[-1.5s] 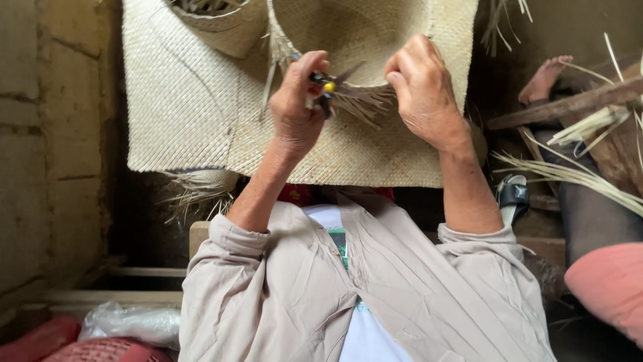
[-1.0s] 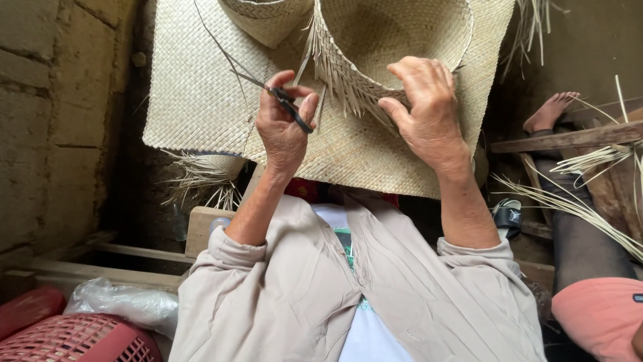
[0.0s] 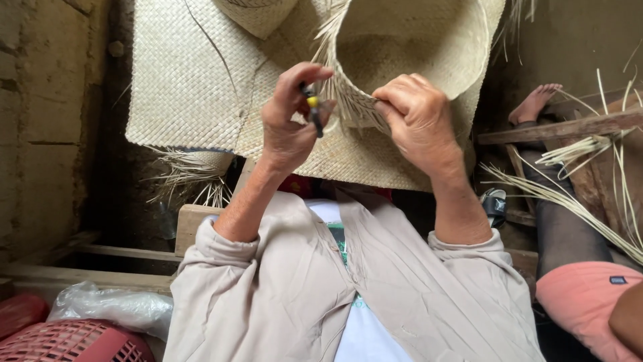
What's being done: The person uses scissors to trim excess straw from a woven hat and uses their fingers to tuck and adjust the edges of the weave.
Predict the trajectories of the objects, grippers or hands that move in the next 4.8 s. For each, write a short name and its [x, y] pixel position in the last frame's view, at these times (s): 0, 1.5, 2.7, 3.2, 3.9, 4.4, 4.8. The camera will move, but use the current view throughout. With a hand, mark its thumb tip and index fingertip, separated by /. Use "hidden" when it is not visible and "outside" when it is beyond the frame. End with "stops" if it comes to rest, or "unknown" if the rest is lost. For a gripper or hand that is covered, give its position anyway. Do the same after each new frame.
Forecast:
black and yellow scissors: [312, 101] [281, 54] [292, 56] [293, 51] [280, 58] [436, 111] [464, 57]
woven straw hat with fringed rim: [410, 48] [419, 76] stops
left hand: [337, 99]/[322, 68] [328, 68]/[298, 47] [337, 75]/[303, 46] [329, 77]/[304, 44] [315, 88]/[312, 73] [365, 155]/[378, 127] [350, 28]/[341, 24]
right hand: [374, 103]/[374, 102] [503, 313]/[397, 289] unknown

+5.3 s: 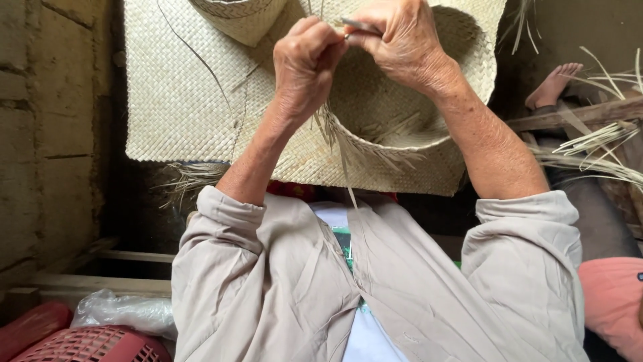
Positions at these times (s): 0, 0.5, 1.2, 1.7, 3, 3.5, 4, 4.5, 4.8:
black and yellow scissors: [360, 26] [519, 7] [504, 49] [495, 72] [495, 87] [501, 100] [498, 94] [495, 95] [514, 148]
woven straw hat with fringed rim: [407, 85] [407, 78] [405, 96] [397, 111] [385, 106] [382, 106] [378, 103] [375, 110] [335, 99]
left hand: [343, 39]/[333, 54] [325, 43]/[322, 60] [349, 33]/[345, 45] [344, 39]/[352, 40] [437, 82]/[425, 86] [314, 279]/[317, 261] unknown
right hand: [343, 35]/[348, 34] [499, 10]/[500, 21] [464, 80]/[460, 56] [464, 78]/[458, 64] [462, 83]/[456, 70] [462, 90]/[464, 73] [457, 83]/[459, 69] [463, 80]/[461, 81] [552, 105]/[482, 92]

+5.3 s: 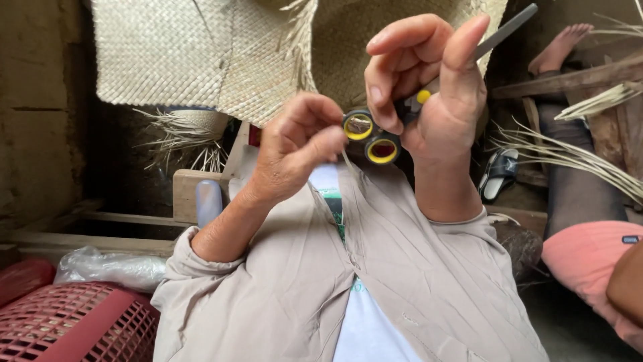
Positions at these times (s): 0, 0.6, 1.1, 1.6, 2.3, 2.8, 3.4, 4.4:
black and yellow scissors: [424, 98] [361, 127] [262, 104] [184, 67] outside outside [215, 52] [206, 18]
woven straw hat with fringed rim: [372, 45] [372, 45] [372, 45] outside outside outside outside outside
long thin dark straw strand: [199, 12] [199, 12] [199, 12] [199, 12] [199, 12] [168, 8] [274, 76] outside
left hand: [343, 137]/[339, 121] [325, 139]/[349, 137] [299, 161]/[307, 122] [238, 108]/[237, 84] outside outside [232, 52]/[216, 32] [260, 40]/[245, 25]
right hand: [476, 23]/[371, 48] [360, 117]/[353, 102] [376, 90]/[389, 57] outside [506, 1]/[492, 10] [506, 40]/[500, 25] [320, 103]/[319, 110] outside

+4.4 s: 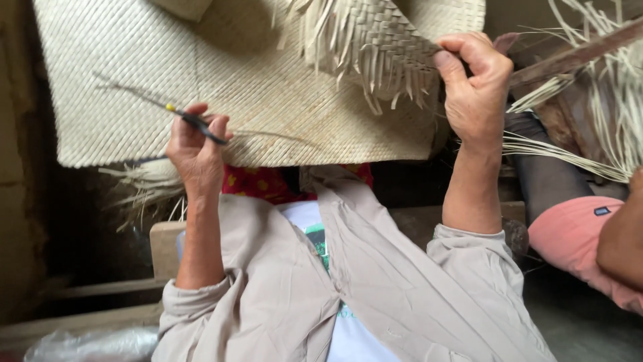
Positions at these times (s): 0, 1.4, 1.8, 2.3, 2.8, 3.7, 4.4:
black and yellow scissors: [171, 108] [96, 56] outside outside outside outside outside
woven straw hat with fringed rim: [367, 42] [324, 39] [315, 29] [307, 12] [301, 12] stops
left hand: [223, 117]/[207, 107] [197, 59]/[131, 16] [280, 32]/outside [272, 34]/[248, 0] [261, 33]/[241, 2] [278, 66]/[264, 29] [261, 55]/[248, 20]
right hand: [436, 51]/[432, 47] [392, 12]/[380, 13] outside [346, 49]/[347, 42] [333, 67]/[334, 61] [318, 66]/[312, 62] [311, 78]/[308, 69]

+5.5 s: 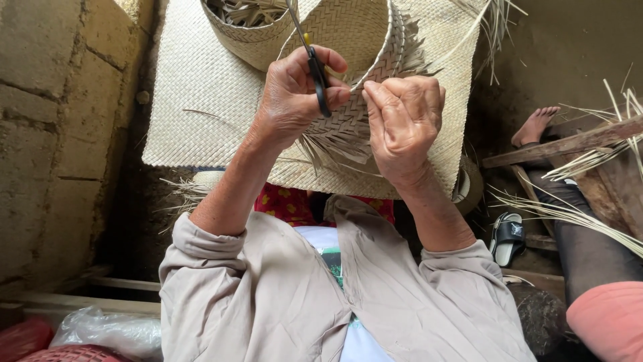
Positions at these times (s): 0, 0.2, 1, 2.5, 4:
black and yellow scissors: [307, 42] [317, 48] [312, 92] [373, 152] [337, 137]
woven straw hat with fringed rim: [352, 65] [359, 67] [416, 106] [417, 114] [408, 109]
left hand: [348, 93]/[339, 68] [354, 97]/[345, 70] [345, 134]/[318, 81] [355, 182]/[343, 156] [364, 168]/[355, 151]
right hand: [366, 87]/[367, 83] [381, 94]/[379, 99] [410, 115]/[416, 124] [410, 145]/[405, 131] [394, 125]/[391, 112]

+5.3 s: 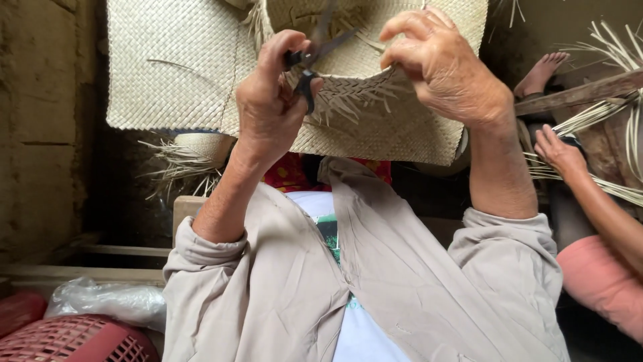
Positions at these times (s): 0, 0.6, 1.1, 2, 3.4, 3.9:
black and yellow scissors: [311, 55] [335, 24] [325, 15] [312, 6] [316, 23] [372, 53]
woven straw hat with fringed rim: [347, 45] [361, 34] [356, 36] [345, 33] [350, 24] [366, 36]
left hand: [315, 76]/[297, 43] [338, 70]/[323, 42] [336, 63]/[315, 34] [330, 56]/[300, 25] [336, 63]/[308, 35] [355, 82]/[352, 58]
right hand: [409, 61]/[386, 65] [386, 97]/[383, 84] [379, 87]/[372, 85] [380, 93]/[376, 86] [368, 89]/[374, 80] [388, 102]/[392, 105]

